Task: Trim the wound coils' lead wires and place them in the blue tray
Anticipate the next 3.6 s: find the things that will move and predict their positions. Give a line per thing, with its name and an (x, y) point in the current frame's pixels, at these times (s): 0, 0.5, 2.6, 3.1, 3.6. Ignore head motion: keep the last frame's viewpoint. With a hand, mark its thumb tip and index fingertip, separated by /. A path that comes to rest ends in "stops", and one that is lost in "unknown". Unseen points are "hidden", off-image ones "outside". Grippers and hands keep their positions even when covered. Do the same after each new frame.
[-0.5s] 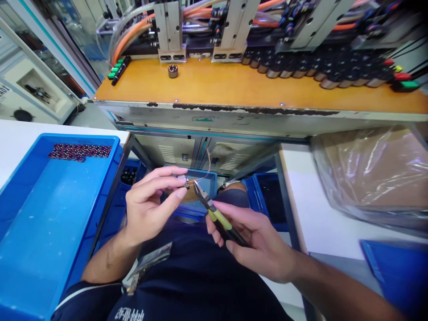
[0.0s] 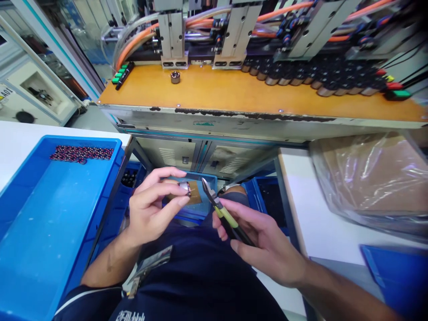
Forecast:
small wound coil: (185, 189) (187, 194) (78, 180) (78, 170) (73, 170)
black and green wire cutters: (223, 212) (221, 223) hidden hidden (210, 89)
left hand: (186, 200)/(186, 194) (185, 206)/(166, 198) (80, 173)/(79, 172) (84, 164)/(79, 163) (78, 164)/(73, 163)
right hand: (228, 240)/(214, 201) (233, 255)/(215, 209) unknown

